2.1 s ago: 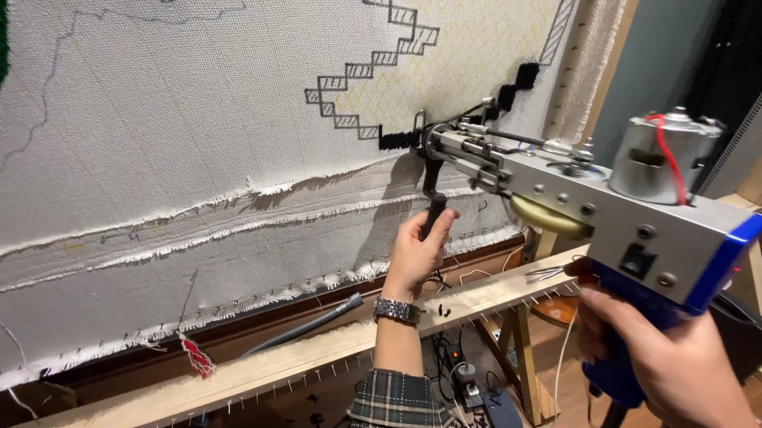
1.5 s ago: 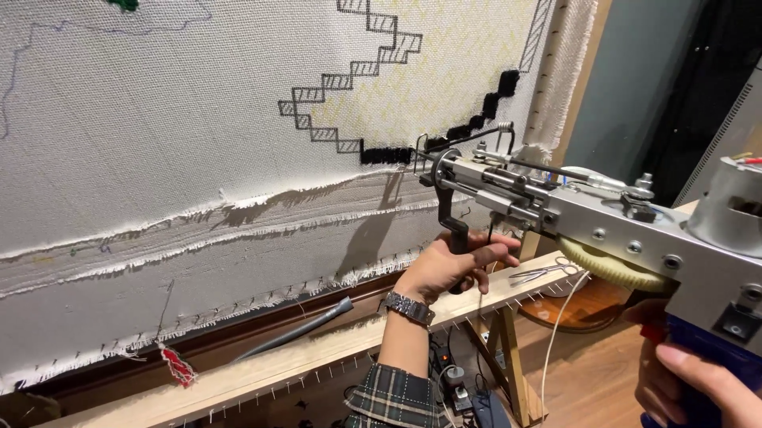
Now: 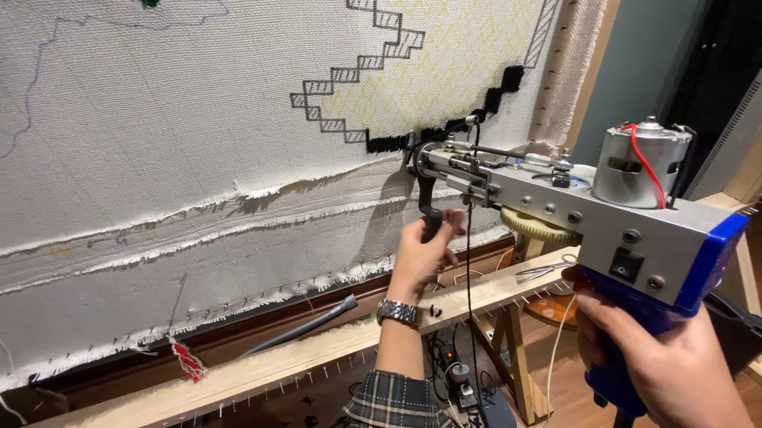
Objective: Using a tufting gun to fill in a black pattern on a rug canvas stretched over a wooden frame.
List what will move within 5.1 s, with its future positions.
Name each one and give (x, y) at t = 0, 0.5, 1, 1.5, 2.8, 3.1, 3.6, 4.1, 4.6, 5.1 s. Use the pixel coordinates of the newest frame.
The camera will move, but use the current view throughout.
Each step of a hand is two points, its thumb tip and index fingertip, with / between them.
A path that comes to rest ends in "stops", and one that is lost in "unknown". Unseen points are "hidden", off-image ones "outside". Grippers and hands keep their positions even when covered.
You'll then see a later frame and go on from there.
blue and silver tufting gun: (589, 226) (571, 217) (619, 236) (666, 258) (676, 263) (612, 238) (497, 246) (483, 293) (496, 285) (511, 290)
black yarn strand: (469, 279) (469, 279) (469, 279) (527, 290) (514, 307) (492, 315) (446, 320) (429, 320) (436, 324) (437, 321)
left hand: (455, 225)/(459, 229) (438, 209)/(446, 216) (467, 225)/(467, 201) (524, 244)/(530, 238) (520, 263)/(528, 264) (460, 241)/(470, 237) (367, 245)/(381, 252) (362, 257)/(359, 271) (364, 256)/(368, 273) (373, 258)/(379, 271)
right hand: (581, 293)/(579, 281) (558, 285)/(556, 283) (602, 310)/(610, 325) (673, 345)/(636, 322) (711, 336)/(651, 327) (658, 280)/(641, 263) (503, 179)/(489, 176) (421, 163)/(423, 151) (438, 169)/(443, 171) (427, 150)/(426, 145)

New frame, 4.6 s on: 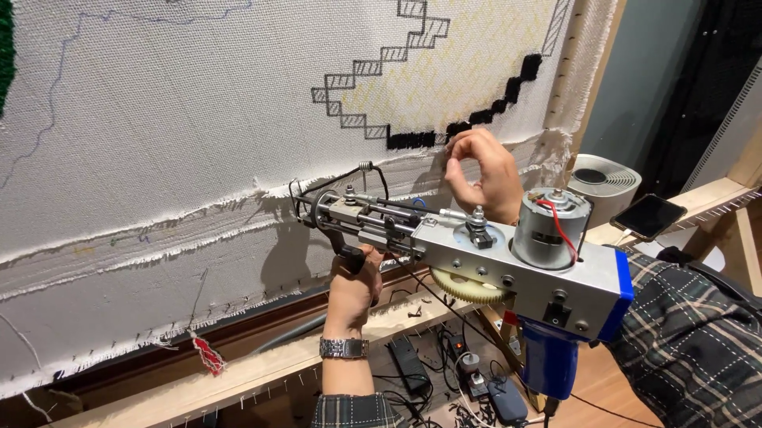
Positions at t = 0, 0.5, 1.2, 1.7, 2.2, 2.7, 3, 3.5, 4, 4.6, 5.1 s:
blue and silver tufting gun: (512, 271) (526, 276) (524, 280) (528, 274) stops
right hand: (450, 158)/(456, 160) (440, 139)/(438, 134) (425, 132)/(431, 132) (433, 141)/(437, 137) (445, 140)/(447, 139) (431, 136)/(434, 133) (442, 136)/(445, 136) (433, 133)/(435, 135) (439, 142)/(440, 136) (446, 138)/(447, 137) (431, 131)/(433, 134)

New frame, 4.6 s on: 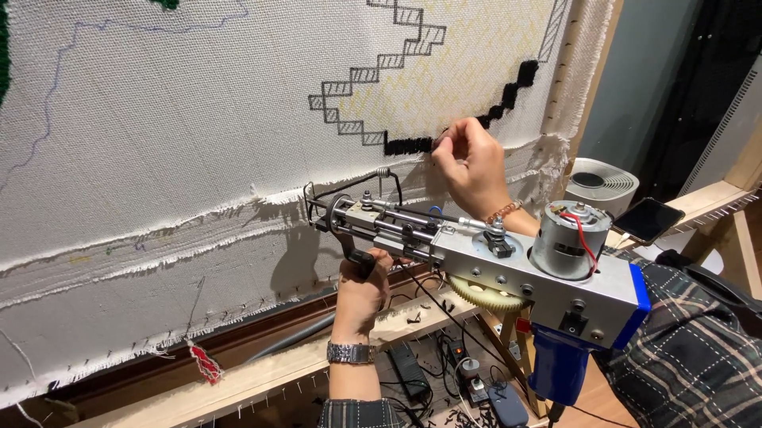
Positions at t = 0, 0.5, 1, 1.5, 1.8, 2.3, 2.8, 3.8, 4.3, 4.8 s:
blue and silver tufting gun: (530, 282) (529, 282) (535, 279) (537, 279) (535, 280) (535, 281) (530, 262) (541, 242) (451, 268) (471, 261)
black yarn strand: (450, 316) (452, 317) (450, 316) (451, 315) (452, 316) (454, 319) (454, 316) (460, 323) (644, 397) (663, 312)
left hand: (388, 255)/(390, 261) (390, 255)/(389, 259) (393, 253)/(394, 259) (393, 254)/(393, 262) (394, 253)/(393, 261) (394, 255)/(394, 264) (402, 245)/(405, 251) (424, 255)/(425, 266) (362, 274)/(364, 284) (384, 272)/(385, 286)
right hand: (442, 143)/(444, 143) (428, 137)/(430, 140) (437, 147)/(438, 144) (435, 149)/(448, 140) (440, 170)/(440, 167) (424, 159)/(420, 152) (478, 255)/(472, 239) (502, 413)/(484, 387) (608, 367)/(615, 375) (668, 265)/(665, 269)

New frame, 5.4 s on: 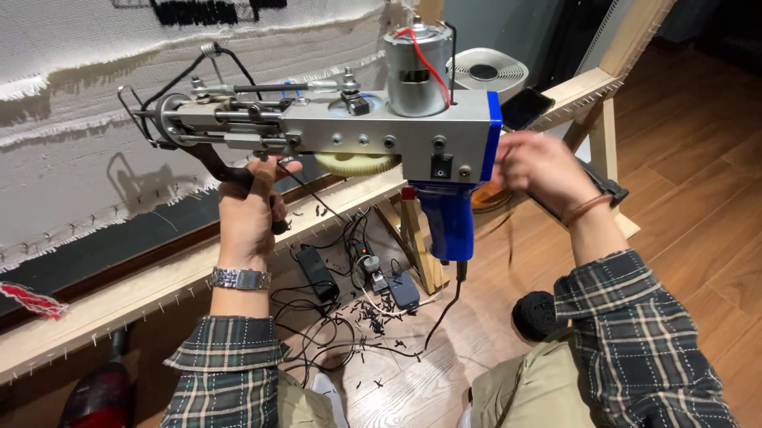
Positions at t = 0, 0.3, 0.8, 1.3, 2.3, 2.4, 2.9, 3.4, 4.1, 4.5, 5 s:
blue and silver tufting gun: (393, 140) (417, 128) (480, 138) (508, 128) (480, 98) (480, 98) (481, 96) (484, 96) (455, 86) (413, 97) (397, 97)
black yarn strand: (510, 220) (322, 212) (332, 220) (356, 214) (337, 195) (337, 195) (339, 192) (337, 193) (335, 185) (319, 181) (319, 181)
left hand: (268, 160)/(279, 162) (288, 158)/(293, 157) (341, 164)/(347, 146) (370, 147)/(379, 149) (355, 114)/(353, 110) (357, 113)/(353, 112) (356, 113)/(354, 110) (356, 115)/(354, 112) (340, 102)/(346, 99) (311, 111)/(312, 109) (265, 98)/(265, 135)
right hand: (510, 159)/(497, 147) (512, 179)/(477, 158) (477, 199)/(482, 212) (502, 194)/(504, 187) (471, 168)/(472, 172) (467, 166)/(473, 173) (471, 166)/(475, 173) (472, 166)/(480, 164) (438, 161)/(436, 155) (401, 177)/(408, 175) (376, 168)/(387, 193)

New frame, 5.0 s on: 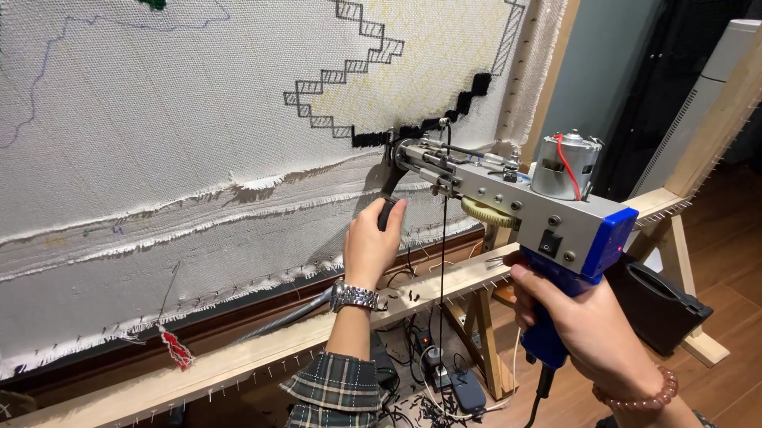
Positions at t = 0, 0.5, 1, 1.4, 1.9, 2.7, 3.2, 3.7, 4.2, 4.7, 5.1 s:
blue and silver tufting gun: (524, 212) (520, 204) (547, 212) (596, 227) (603, 240) (579, 219) (557, 210) (514, 218) (515, 201) (532, 208) (594, 228)
black yarn strand: (443, 271) (443, 271) (443, 271) (473, 286) (463, 292) (466, 282) (451, 270) (451, 270) (451, 270) (451, 270) (482, 277)
left hand: (402, 201)/(394, 228) (401, 192)/(389, 219) (426, 206)/(422, 219) (487, 225)/(493, 225) (487, 250)/(478, 259) (476, 225)/(472, 226) (459, 215)/(456, 212) (407, 204)/(407, 229) (406, 196)/(387, 196) (412, 195)/(409, 222) (485, 221)/(490, 211)
right hand: (513, 267)/(520, 289) (509, 261)/(510, 267) (537, 275)/(542, 274) (591, 290)/(599, 300) (598, 303)/(604, 308) (577, 285)/(591, 295) (553, 274)/(545, 268) (514, 284)/(516, 284) (508, 259)/(509, 264) (522, 269)/(524, 280) (583, 295)/(604, 309)

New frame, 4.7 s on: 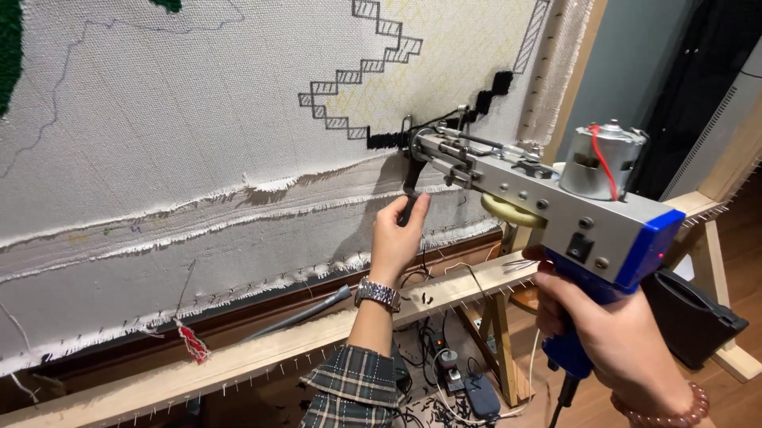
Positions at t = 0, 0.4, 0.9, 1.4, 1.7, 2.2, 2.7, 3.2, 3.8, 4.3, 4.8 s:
blue and silver tufting gun: (550, 212) (617, 234) (627, 240) (605, 237) (598, 233) (540, 216) (535, 208) (553, 208) (628, 231) (613, 232) (599, 230)
black yarn strand: (467, 160) (496, 282) (509, 287) (495, 290) (495, 286) (519, 283) stops
left hand: (425, 196)/(421, 223) (500, 224)/(506, 213) (506, 237)/(506, 226) (498, 238)/(498, 229) (495, 234)/(495, 224) (428, 206)/(432, 212) (425, 200)/(433, 207) (432, 200)/(440, 202) (512, 220)/(516, 220) (507, 232)/(505, 228) (498, 233)/(497, 227)
right hand: (538, 275)/(540, 287) (603, 305)/(626, 320) (612, 309)/(627, 315) (597, 305)/(608, 314) (592, 301)/(610, 313) (532, 278)/(539, 289) (527, 268)/(525, 268) (540, 273)/(539, 281) (618, 300)/(629, 306) (610, 305)/(627, 310) (596, 298)/(612, 303)

